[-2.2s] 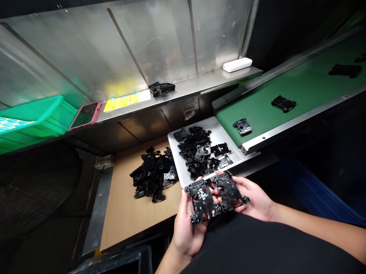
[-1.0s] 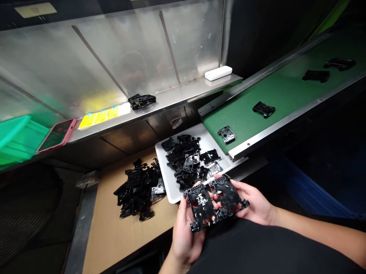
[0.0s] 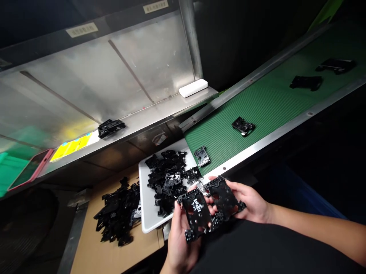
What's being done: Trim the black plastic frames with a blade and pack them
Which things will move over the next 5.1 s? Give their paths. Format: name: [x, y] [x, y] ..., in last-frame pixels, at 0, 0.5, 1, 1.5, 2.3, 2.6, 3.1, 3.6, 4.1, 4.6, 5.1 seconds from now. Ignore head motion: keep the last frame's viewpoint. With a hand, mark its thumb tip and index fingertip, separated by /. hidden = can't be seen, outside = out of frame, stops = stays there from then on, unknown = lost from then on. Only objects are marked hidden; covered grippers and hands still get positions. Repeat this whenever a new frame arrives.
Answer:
black plastic frame with white writing: [196, 213] [217, 202] [231, 208] [240, 211] [249, 209] [249, 212] [248, 216] [253, 213] [248, 205] [239, 208] [212, 213]
plain black plastic frame: [222, 198] [243, 189] [256, 192] [267, 196] [278, 197] [279, 199] [278, 201] [283, 199] [281, 194] [269, 195] [243, 202]
left hand: [182, 201]/[192, 188] [203, 190]/[211, 181] [216, 194]/[218, 185] [225, 196]/[227, 185] [233, 192]/[238, 184] [233, 195]/[239, 187] [231, 198]/[237, 189] [239, 194]/[239, 185] [238, 191]/[236, 181] [227, 192]/[229, 182] [203, 200]/[213, 188]
right hand: [224, 180]/[210, 177] [242, 174]/[227, 171] [255, 176]/[238, 174] [266, 178]/[246, 175] [278, 178]/[256, 174] [279, 180]/[257, 177] [276, 182]/[255, 178] [283, 180]/[261, 175] [282, 176]/[260, 172] [269, 179]/[250, 173] [244, 186]/[227, 180]

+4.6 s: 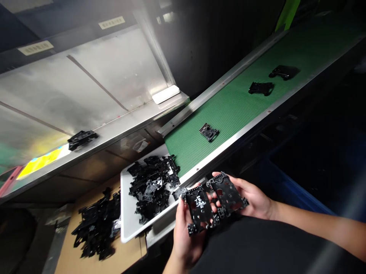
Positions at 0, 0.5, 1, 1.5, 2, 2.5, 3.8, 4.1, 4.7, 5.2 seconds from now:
black plastic frame with white writing: [199, 209] [172, 217] [147, 232] [130, 245] [116, 262] outside outside outside outside outside
plain black plastic frame: [227, 193] [205, 202] [186, 213] [168, 224] [152, 241] [142, 260] [135, 273] outside outside [140, 271]
left hand: [186, 195]/[195, 185] [163, 205]/[178, 192] [136, 219]/[155, 205] [116, 234]/[139, 216] [100, 251]/[125, 228] [83, 273]/[115, 243] outside/[114, 249] outside/[111, 251] outside/[109, 258] outside/[107, 257]
right hand: [227, 178]/[213, 174] [205, 188]/[193, 182] [185, 198]/[178, 192] [168, 209]/[162, 202] [152, 225]/[147, 216] [140, 244]/[141, 229] [134, 256]/[135, 240] [131, 259]/[131, 242] [132, 260]/[134, 243] [137, 256]/[138, 241]

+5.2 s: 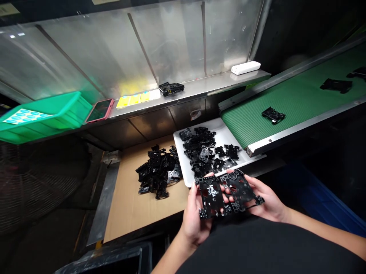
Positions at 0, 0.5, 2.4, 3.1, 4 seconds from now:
black plastic frame with white writing: [212, 197] [212, 196] [243, 161] [250, 161] [259, 159]
plain black plastic frame: [241, 190] [241, 188] [266, 155] [269, 156] [277, 153]
left hand: [200, 182]/[210, 174] [200, 181]/[211, 173] [231, 149]/[238, 147] [241, 148]/[244, 148] [246, 147]/[250, 145]
right hand: [240, 178]/[228, 172] [242, 176]/[228, 170] [265, 144]/[249, 142] [268, 144]/[252, 144] [274, 142]/[258, 142]

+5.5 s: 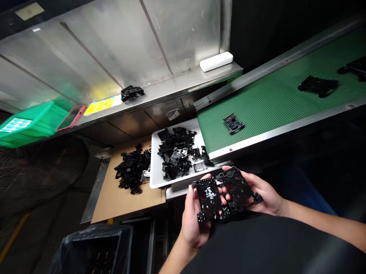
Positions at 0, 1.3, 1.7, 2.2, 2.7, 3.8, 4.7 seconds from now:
black plastic frame with white writing: [209, 199] [220, 200] [222, 197] [224, 195] [223, 190] [217, 195] [212, 208]
plain black plastic frame: [237, 189] [252, 194] [254, 193] [256, 190] [255, 184] [257, 188] [271, 196]
left hand: [195, 185]/[206, 175] [207, 183]/[220, 177] [213, 182]/[218, 174] [215, 179]/[219, 170] [212, 174]/[219, 165] [203, 183]/[211, 172] [202, 188]/[226, 190]
right hand: [238, 173]/[222, 168] [255, 177]/[237, 172] [258, 176]/[238, 170] [259, 173]/[241, 167] [258, 168]/[240, 163] [260, 174]/[242, 165] [271, 177]/[246, 180]

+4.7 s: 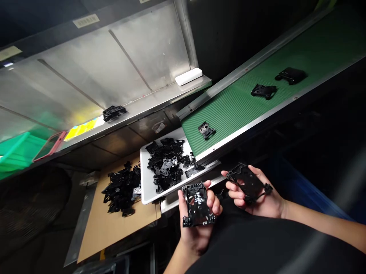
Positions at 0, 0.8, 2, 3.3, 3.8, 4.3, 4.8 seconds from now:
black plastic frame with white writing: [197, 205] [208, 201] [209, 199] [205, 198] [201, 201] [187, 201] [161, 206]
plain black plastic frame: [248, 183] [244, 192] [238, 183] [230, 184] [225, 186] [210, 185] [184, 194]
left hand: [187, 189]/[209, 186] [205, 194]/[208, 190] [194, 186]/[201, 174] [191, 185]/[204, 177] [187, 188]/[201, 176] [174, 188]/[188, 178] [152, 190]/[167, 181]
right hand: [246, 167]/[226, 174] [243, 183]/[234, 184] [237, 169]/[225, 182] [229, 164]/[213, 174] [223, 166]/[208, 176] [210, 166]/[195, 175] [191, 169]/[172, 181]

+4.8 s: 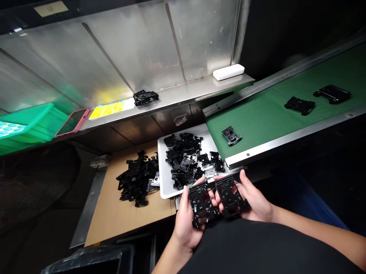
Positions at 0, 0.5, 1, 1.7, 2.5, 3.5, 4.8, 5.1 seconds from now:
black plastic frame with white writing: [201, 204] [184, 210] [175, 215] [167, 212] [155, 214] [140, 226] [138, 228] [137, 227]
plain black plastic frame: [230, 196] [214, 203] [205, 207] [195, 206] [183, 209] [168, 221] [163, 224] [163, 223]
left hand: [192, 186]/[202, 178] [174, 194]/[187, 183] [167, 200]/[179, 187] [159, 197]/[172, 187] [148, 199]/[164, 189] [136, 210]/[152, 199] stops
right hand: [237, 170]/[216, 180] [224, 177]/[202, 184] [212, 183]/[192, 190] [204, 182]/[183, 190] [193, 185]/[172, 191] [180, 197]/[160, 201] [175, 199]/[153, 213] [175, 198]/[154, 210]

